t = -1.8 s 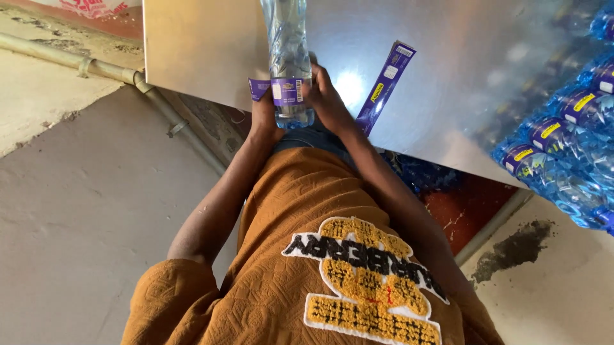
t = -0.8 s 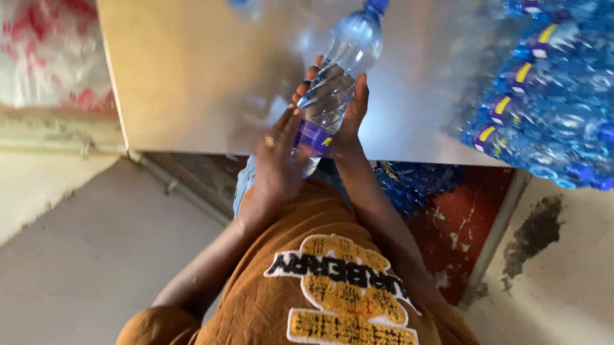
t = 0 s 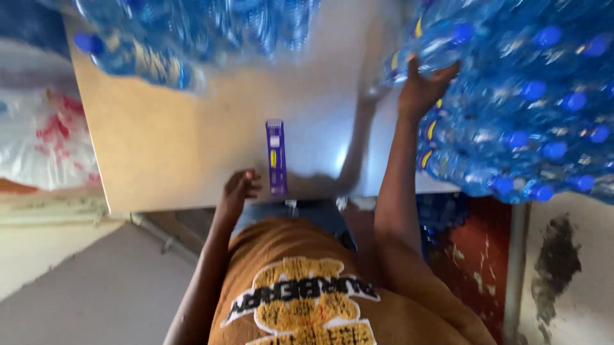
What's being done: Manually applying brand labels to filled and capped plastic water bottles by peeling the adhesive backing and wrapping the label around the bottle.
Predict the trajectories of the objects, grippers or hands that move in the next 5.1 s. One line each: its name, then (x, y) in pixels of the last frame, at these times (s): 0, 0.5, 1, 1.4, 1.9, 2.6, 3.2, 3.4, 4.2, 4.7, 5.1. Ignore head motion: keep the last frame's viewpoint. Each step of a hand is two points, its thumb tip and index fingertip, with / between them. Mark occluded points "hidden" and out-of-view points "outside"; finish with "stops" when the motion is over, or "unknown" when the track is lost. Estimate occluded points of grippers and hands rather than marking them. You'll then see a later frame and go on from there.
clear water bottle with blue cap: (427, 56) outside hidden hidden hidden hidden hidden hidden hidden hidden hidden
clear water bottle with blue cap: hidden hidden hidden hidden hidden (125, 121) (125, 121) (125, 121) (125, 121) (209, 151) (206, 170)
purple brand label: (276, 157) (276, 157) (276, 157) (271, 153) (252, 180) (250, 193) (162, 192) (198, 218) (355, 201) (251, 198) (195, 184)
left hand: (248, 169)/(255, 168) (237, 203)/(235, 198) (232, 197)/(228, 192) (233, 177)/(230, 166) (275, 151)/(278, 127) (256, 177)/(261, 176) (164, 166)/(160, 157) (210, 191)/(208, 181) (192, 107)/(155, 85) (232, 142)/(215, 135) (219, 203)/(209, 175)
right hand: (415, 47)/(457, 44) outside (333, 92)/(337, 69) (280, 115)/(286, 114) (289, 151)/(279, 155) (262, 188)/(272, 167) (249, 224)/(250, 215) (217, 202)/(225, 188) (379, 226)/(384, 222) (275, 210)/(291, 194) (235, 190)/(242, 178)

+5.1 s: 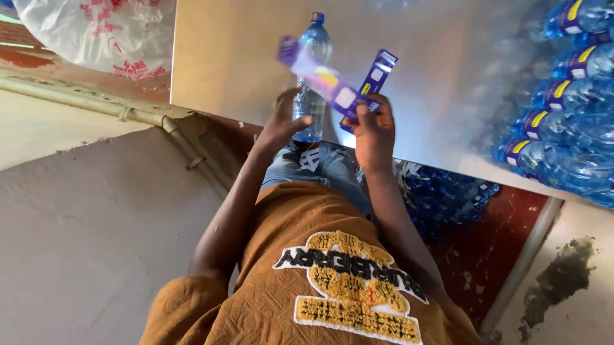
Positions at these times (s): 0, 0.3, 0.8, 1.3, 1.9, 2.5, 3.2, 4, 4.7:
clear water bottle with blue cap: (312, 79) (310, 78) (310, 78) (300, 82) (290, 88) (325, 85) (463, 89) outside hidden
purple brand label: (326, 81) (301, 115) (300, 113) (290, 114) (285, 118) (309, 136) (409, 118) hidden hidden
left hand: (318, 120)/(300, 90) (295, 108)/(288, 119) (292, 108)/(289, 108) (281, 109)/(284, 116) (268, 113)/(278, 119) (292, 121)/(301, 112) (377, 78)/(371, 77) (322, 96)/(316, 94) (334, 82)/(331, 77)
right hand: (363, 104)/(368, 95) (332, 121)/(334, 119) (333, 110)/(331, 113) (317, 104)/(313, 106) (297, 134)/(291, 123) (366, 60)/(304, 48) (488, 82)/(481, 67) outside (383, 60)/(381, 50)

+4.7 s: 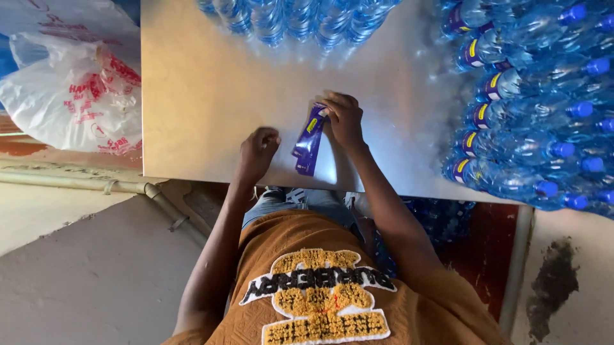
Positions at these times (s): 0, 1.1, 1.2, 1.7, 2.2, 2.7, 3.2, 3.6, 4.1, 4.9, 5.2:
clear water bottle with blue cap: hidden hidden hidden hidden hidden hidden (272, 18) (272, 18) (259, 29) (276, 91) (276, 91)
purple brand label: (311, 134) (312, 141) (293, 152) (268, 132) (285, 148) (310, 170) (357, 160) (511, 164) (391, 140) (270, 129) (270, 128)
white backing strip: hidden hidden hidden hidden hidden hidden (317, 146) (252, 177) stops
left hand: (279, 137)/(278, 132) (302, 144)/(306, 149) (288, 138)/(293, 141) (255, 125)/(260, 127) (277, 138)/(272, 127) (288, 143)/(287, 146) (311, 136)/(304, 141) (261, 105)/(237, 77) (272, 47)/(255, 32) (266, 122)/(259, 121) (269, 118)/(261, 117)
right hand: (327, 109)/(323, 101) (315, 148)/(321, 144) (322, 151)/(322, 148) (306, 170)/(320, 161) (305, 175)/(306, 155) (336, 172)/(338, 165) (371, 164)/(378, 157) (537, 189)/(534, 182) (397, 145)/(415, 135) (293, 113)/(292, 118) (295, 110)/(294, 118)

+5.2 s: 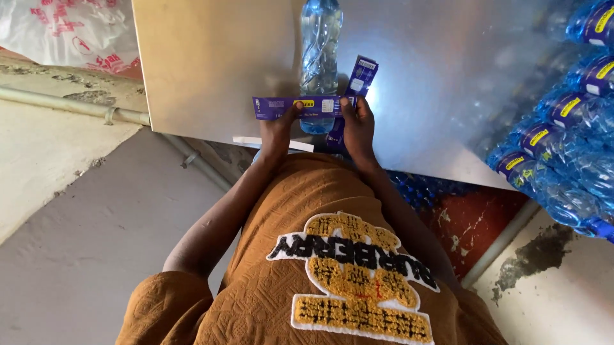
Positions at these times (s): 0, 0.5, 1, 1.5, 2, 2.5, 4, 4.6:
clear water bottle with blue cap: (319, 59) (319, 59) (315, 67) (295, 68) (293, 66) (311, 69) (570, 59) outside
purple brand label: (303, 106) (305, 105) (307, 103) (291, 101) (288, 101) (301, 120) (530, 44) (565, 17)
left hand: (306, 101)/(294, 94) (304, 99)/(290, 90) (301, 95)/(293, 90) (280, 93)/(289, 97) (271, 91)/(282, 95) (280, 108)/(275, 91) (351, 127)/(334, 82) (332, 128)/(319, 98)
right hand: (340, 96)/(336, 103) (340, 93)/(337, 100) (331, 91)/(330, 96) (310, 83)/(305, 84) (306, 101)/(302, 81) (350, 38)/(288, 37) (551, 52)/(594, 59) (452, 44)/(467, 31)

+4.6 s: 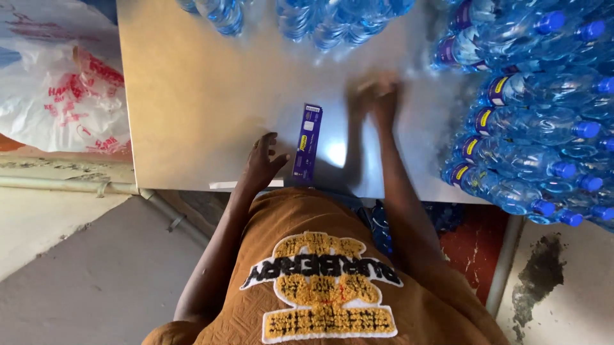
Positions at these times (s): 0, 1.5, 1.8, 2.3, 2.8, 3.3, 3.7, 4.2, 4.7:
clear water bottle with blue cap: hidden hidden hidden hidden hidden (227, 23) (227, 9) (253, 89) (247, 85)
purple brand label: (307, 144) (278, 172) (209, 177) (166, 185) (247, 171) (431, 114) (367, 126) (287, 83) (254, 131)
left hand: (290, 155)/(276, 134) (275, 174)/(277, 171) (186, 164)/(190, 162) (150, 184)/(142, 181) (192, 175)/(194, 176) (230, 67)/(185, 40) (247, 25)/outside (263, 105)/(244, 94) (243, 124)/(235, 125)
right hand: (379, 84)/(387, 74) (291, 171)/(290, 165) (256, 169)/(263, 158) (212, 191)/(204, 183) (266, 178)/(269, 168) (440, 172)/(447, 158) (375, 156)/(388, 152) (305, 113)/(309, 108) (283, 120)/(286, 126)

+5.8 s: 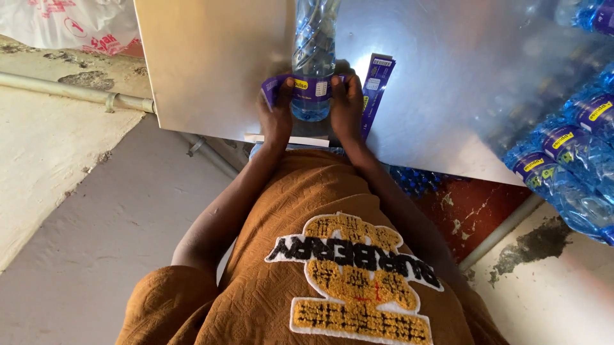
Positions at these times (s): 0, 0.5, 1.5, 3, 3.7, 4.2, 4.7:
clear water bottle with blue cap: (314, 50) (293, 52) (369, 88) outside hidden hidden hidden
purple brand label: (303, 87) (289, 85) (336, 127) hidden hidden hidden hidden
purple brand label: (372, 96) (372, 96) (372, 96) (372, 96) (364, 109) (368, 156) (364, 169)
left hand: (296, 73)/(290, 81) (273, 75)/(282, 81) (346, 156)/(319, 102) (326, 104)/(321, 85) (341, 113)/(335, 94) (408, 134)/(429, 98) (394, 155)/(389, 144)
right hand: (331, 74)/(328, 77) (302, 106)/(309, 59) (408, 71)/(359, 57) outside (382, 71)/(384, 66) (422, 139)/(422, 128) (404, 123)/(399, 115)

